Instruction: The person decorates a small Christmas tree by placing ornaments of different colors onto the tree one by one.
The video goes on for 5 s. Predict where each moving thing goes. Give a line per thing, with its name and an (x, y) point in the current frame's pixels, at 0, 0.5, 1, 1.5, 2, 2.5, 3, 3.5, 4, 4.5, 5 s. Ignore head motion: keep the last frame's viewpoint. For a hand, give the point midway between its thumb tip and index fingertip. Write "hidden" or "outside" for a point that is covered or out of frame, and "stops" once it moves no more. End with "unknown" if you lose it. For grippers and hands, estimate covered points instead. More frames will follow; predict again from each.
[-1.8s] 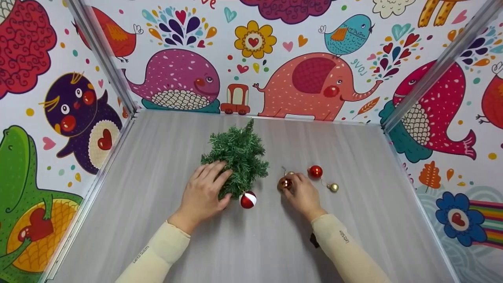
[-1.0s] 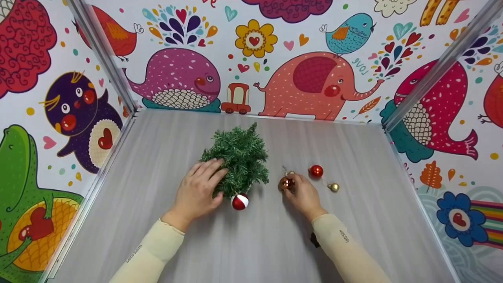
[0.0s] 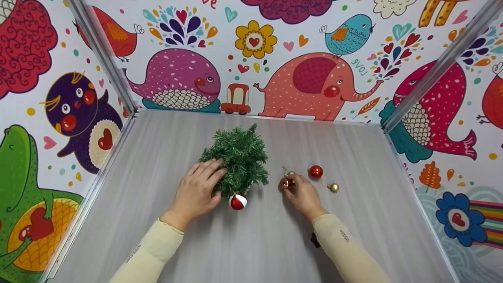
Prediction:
shiny copper ball ornament: (287, 184) (287, 183) (284, 181) (280, 182) (278, 181) (274, 182) (269, 182) (269, 182) (265, 189) stops
right hand: (287, 187) (286, 185) (284, 184) (281, 185) (279, 185) (276, 186) (271, 186) (272, 186) (269, 192) (262, 191) (263, 188)

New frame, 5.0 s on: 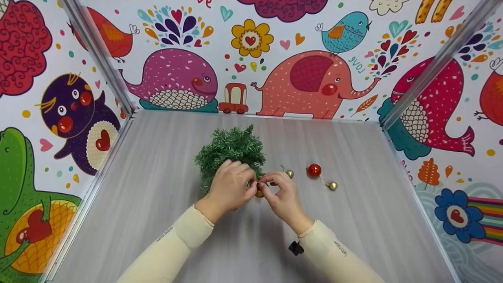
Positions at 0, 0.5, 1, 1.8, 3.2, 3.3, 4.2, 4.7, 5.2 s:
left hand: (254, 185) (252, 185) (252, 179) (249, 176) (234, 182) (228, 178) (226, 172) stops
right hand: (260, 187) (262, 185) (264, 181) (262, 177) (264, 180) (267, 181) (295, 197) (332, 188) (332, 188)

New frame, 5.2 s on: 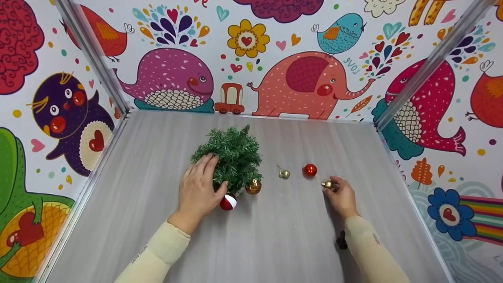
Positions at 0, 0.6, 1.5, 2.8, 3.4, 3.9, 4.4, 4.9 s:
small gold ball ornament: (328, 185) (327, 185) (327, 185) (327, 184) (326, 185) (325, 179) (303, 174) (275, 179)
left hand: (221, 173) (219, 172) (214, 171) (209, 164) stops
right hand: (327, 188) (327, 189) (327, 189) (327, 189) (327, 189) (325, 183) (302, 179) (275, 183)

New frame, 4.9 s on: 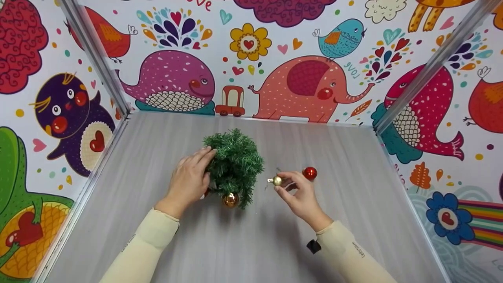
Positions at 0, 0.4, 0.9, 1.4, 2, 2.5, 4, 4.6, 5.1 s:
small gold ball ornament: (277, 181) (265, 182) (258, 184) (255, 184) (257, 186) (255, 189) (256, 183) (257, 186) (257, 187)
left hand: (211, 165) (211, 165) (214, 167) (234, 189) (240, 185) (246, 184) (247, 175) (246, 175) (246, 179)
right hand: (276, 185) (265, 187) (258, 188) (255, 190) (255, 192) (255, 193) (258, 175) (256, 179) (255, 181)

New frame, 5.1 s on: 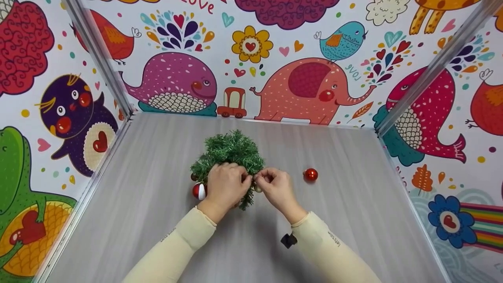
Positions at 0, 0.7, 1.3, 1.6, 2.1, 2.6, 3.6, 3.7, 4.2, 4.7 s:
left hand: (247, 180) (246, 180) (227, 184) (224, 178) (225, 179) (224, 179) (226, 179) (225, 179) (222, 179) (219, 180)
right hand: (256, 182) (259, 178) (268, 181) (272, 184) (286, 192) (297, 187) (287, 184) stops

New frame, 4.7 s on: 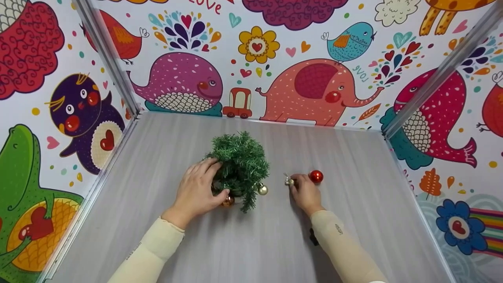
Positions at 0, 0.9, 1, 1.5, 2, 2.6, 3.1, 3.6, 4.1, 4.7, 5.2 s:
small gold ball ornament: (289, 181) (290, 182) (290, 181) (290, 182) (290, 181) (288, 180) (282, 186) (271, 190) (267, 190) (263, 190) (262, 190)
left hand: (224, 180) (218, 177) (217, 177) (216, 175) (217, 175) (217, 175) (217, 176) (219, 176) (223, 177) (243, 192) (251, 196)
right hand: (292, 185) (292, 186) (291, 186) (292, 186) (292, 186) (288, 184) (282, 190) (272, 194) (268, 194) (264, 195) (264, 195)

